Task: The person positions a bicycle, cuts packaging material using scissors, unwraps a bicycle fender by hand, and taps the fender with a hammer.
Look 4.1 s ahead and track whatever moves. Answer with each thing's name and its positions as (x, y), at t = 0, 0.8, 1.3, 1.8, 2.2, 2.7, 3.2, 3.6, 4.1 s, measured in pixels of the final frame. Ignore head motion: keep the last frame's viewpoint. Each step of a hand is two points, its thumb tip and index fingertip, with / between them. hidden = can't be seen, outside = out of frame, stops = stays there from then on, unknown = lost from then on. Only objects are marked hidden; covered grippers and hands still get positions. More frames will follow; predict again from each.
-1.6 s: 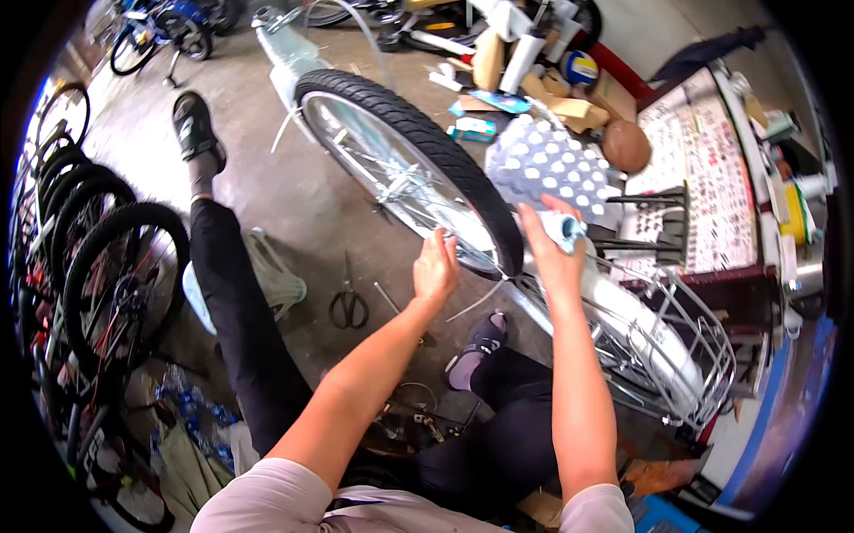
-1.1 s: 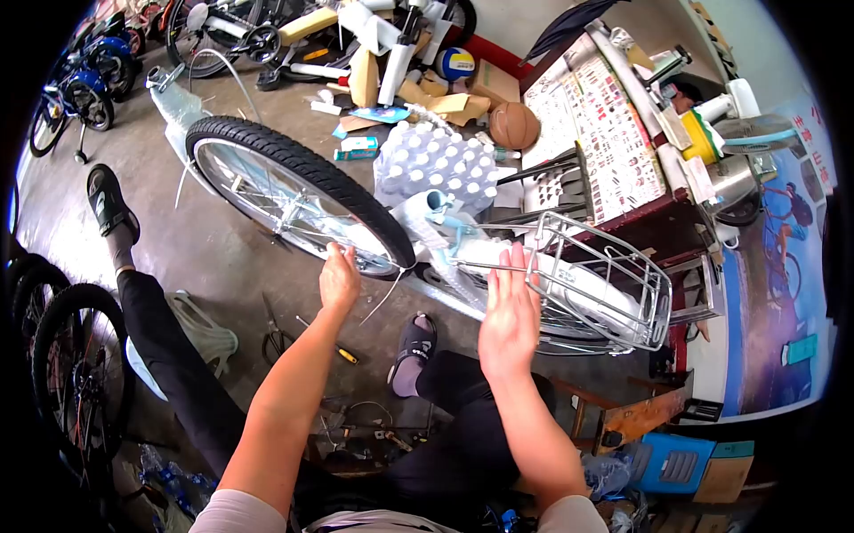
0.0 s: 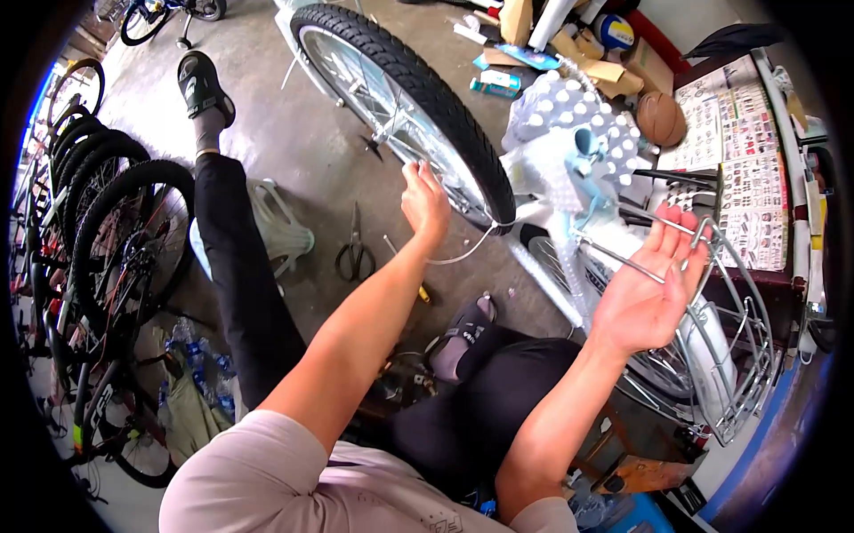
light blue bicycle frame with rear wheel and rack: (547, 200) (531, 212) (523, 215) (524, 220) (525, 215) (528, 214) (529, 209) stops
left hand: (425, 166)/(419, 168) (412, 162)/(410, 174) (423, 161)/(412, 167) (469, 225)/(460, 213) (473, 233)/(464, 213) (453, 195)/(441, 183) (428, 194)/(406, 185) (423, 163)/(405, 166) (387, 168)/(388, 171)
right hand: (680, 271)/(703, 219) (681, 270)/(693, 217) (682, 270)/(688, 221) (682, 258)/(683, 221) (682, 257)/(683, 219) (682, 258)/(683, 219) (685, 258)/(686, 216) stops

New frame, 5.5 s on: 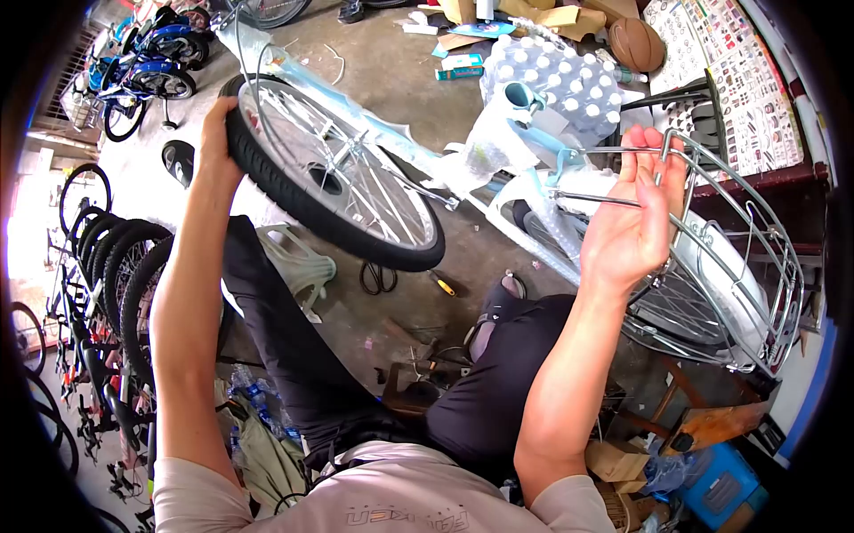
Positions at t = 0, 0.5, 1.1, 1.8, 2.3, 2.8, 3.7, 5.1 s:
light blue bicycle frame with rear wheel and rack: (474, 167) (480, 168) (481, 170) (478, 162) (490, 162) (502, 163) (489, 166) (497, 190)
bicycle front wheel with black tire: (336, 167) (299, 215) (287, 268) hidden (117, 388) (176, 357) (199, 338) (199, 338)
left hand: (234, 97)/(243, 106) (212, 188)/(220, 185) (230, 275)/(227, 262) unknown
right hand: (647, 173)/(669, 130) (655, 182)/(674, 148) (661, 196)/(666, 166) (665, 170)/(666, 147) (673, 167)/(665, 136) (680, 185)/(657, 145) (669, 190)/(676, 164) (690, 241)/(702, 195)

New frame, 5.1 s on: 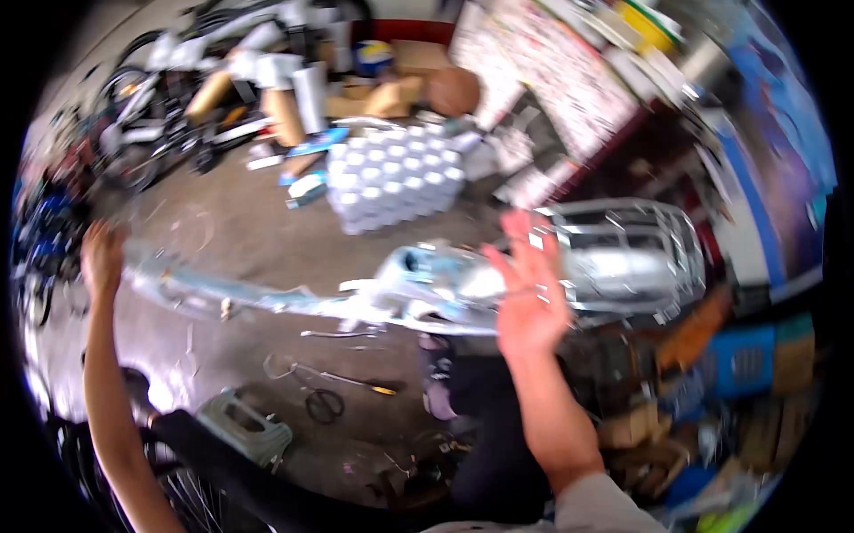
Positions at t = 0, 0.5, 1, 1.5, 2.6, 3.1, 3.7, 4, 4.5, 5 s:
light blue bicycle frame with rear wheel and rack: (380, 300) (407, 293) (384, 284) (371, 291) (387, 288) stops
black-handled scissors: (318, 400) (318, 400) (318, 400) (318, 400) (318, 400) (314, 395) (333, 422) (439, 431) (631, 340) (677, 276)
left hand: (115, 228)/(109, 228) (111, 257)/(104, 256) (110, 248)/(102, 247) (97, 254)/(88, 248) (284, 374)/(270, 376) (332, 406)/(317, 408) (343, 409)/(345, 421) (452, 435)/(441, 446) (635, 362)/(613, 369) (669, 272)/(675, 302)
right hand: (548, 261)/(542, 218) (552, 224)/(546, 190) (583, 314)/(591, 296) (584, 305)/(594, 278) (554, 302)/(539, 294) (390, 336)/(382, 330) (432, 359)/(425, 337) (528, 325)/(528, 321) (665, 263)/(656, 262) (661, 259)/(649, 255)

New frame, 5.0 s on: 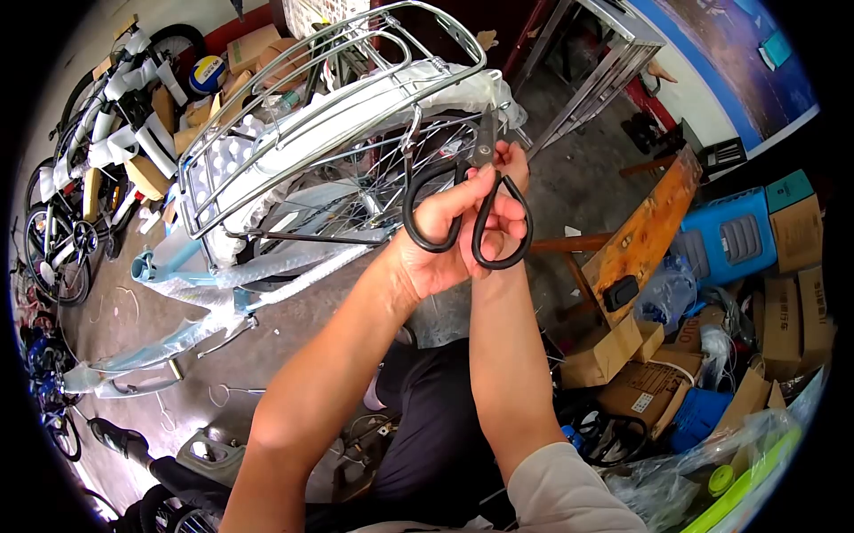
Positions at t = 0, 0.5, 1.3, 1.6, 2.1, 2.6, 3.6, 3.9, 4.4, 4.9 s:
black-handled scissors: (478, 173) (479, 166) (483, 208) (448, 286) (349, 380) (309, 387) (315, 399) stops
white bicycle fender: (354, 117) (354, 117) (354, 117) (354, 117) (354, 117) (353, 112) (473, 77) (545, 85) (684, 128) outside
clear plastic wrap: (440, 87) (440, 87) (440, 87) (440, 87) (440, 87) (424, 83) (550, 159) (567, 191) (607, 169) (278, 58)
left hand: (481, 168)/(514, 217) (462, 144)/(506, 194) (500, 199)/(492, 238) (468, 340)/(444, 359) (363, 385)/(338, 383) (307, 407)/(292, 398) (145, 264)/(114, 237) (157, 260)/(144, 242) (161, 263)/(140, 246) (94, 363)/(86, 337)
right hand: (518, 145)/(499, 146) (508, 146)/(490, 150) (500, 158)/(482, 160) (533, 132)/(514, 131) (520, 126)/(501, 122) (457, 106)/(432, 51) (554, 125)/(542, 97) (579, 153)/(572, 128) (653, 135)/(658, 121) (720, 74)/(693, 1)

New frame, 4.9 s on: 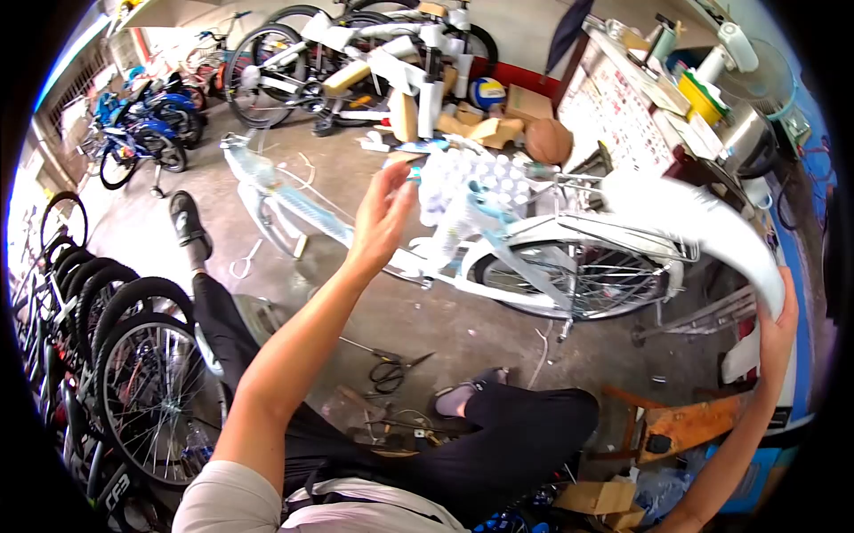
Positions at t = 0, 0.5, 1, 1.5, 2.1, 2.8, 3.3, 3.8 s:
white bicycle fender: (727, 233) (340, 296) (321, 213) (313, 208) (323, 209) (330, 194) (330, 201) (348, 197)
clear plastic wrap: (660, 207) (382, 245) (322, 168) (315, 179) (323, 179) (324, 179) (303, 193) (337, 218)
left hand: (406, 189)/(402, 167) (307, 394)/(285, 283) (316, 319)/(291, 310) (317, 312)/(294, 310) (331, 307)/(305, 300) (333, 276)/(306, 269) (330, 284)/(305, 272) (334, 284)/(308, 270)
right hand: (761, 299)/(766, 276) (447, 227)/(405, 197) (363, 163)/(345, 121) (303, 249)/(322, 267) (311, 224)/(328, 244) (319, 242)/(337, 248) (319, 217)/(338, 241) (340, 213)/(338, 178)

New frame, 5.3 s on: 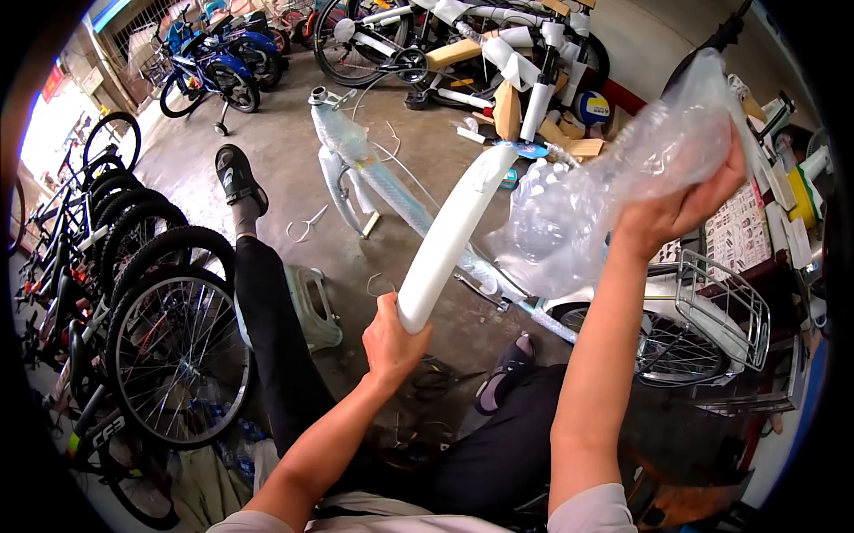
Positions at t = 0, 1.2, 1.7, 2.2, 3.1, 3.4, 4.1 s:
white bicycle fender: (454, 227) (443, 219) (408, 201) (373, 198) (386, 327) (392, 319) (392, 323)
clear plastic wrap: (621, 187) (473, 273) stops
left hand: (422, 322)/(397, 298) (380, 314)/(356, 275) (290, 289)/(278, 260) (239, 296)/(227, 258) (315, 278)/(323, 278) (382, 365)/(383, 360) (385, 390)/(386, 386)
right hand: (683, 138)/(702, 115) (480, 190)/(479, 174) (490, 177)/(493, 167) (482, 167)/(487, 151) (409, 342)/(420, 349) (422, 338)/(430, 341) (417, 338)/(422, 339)

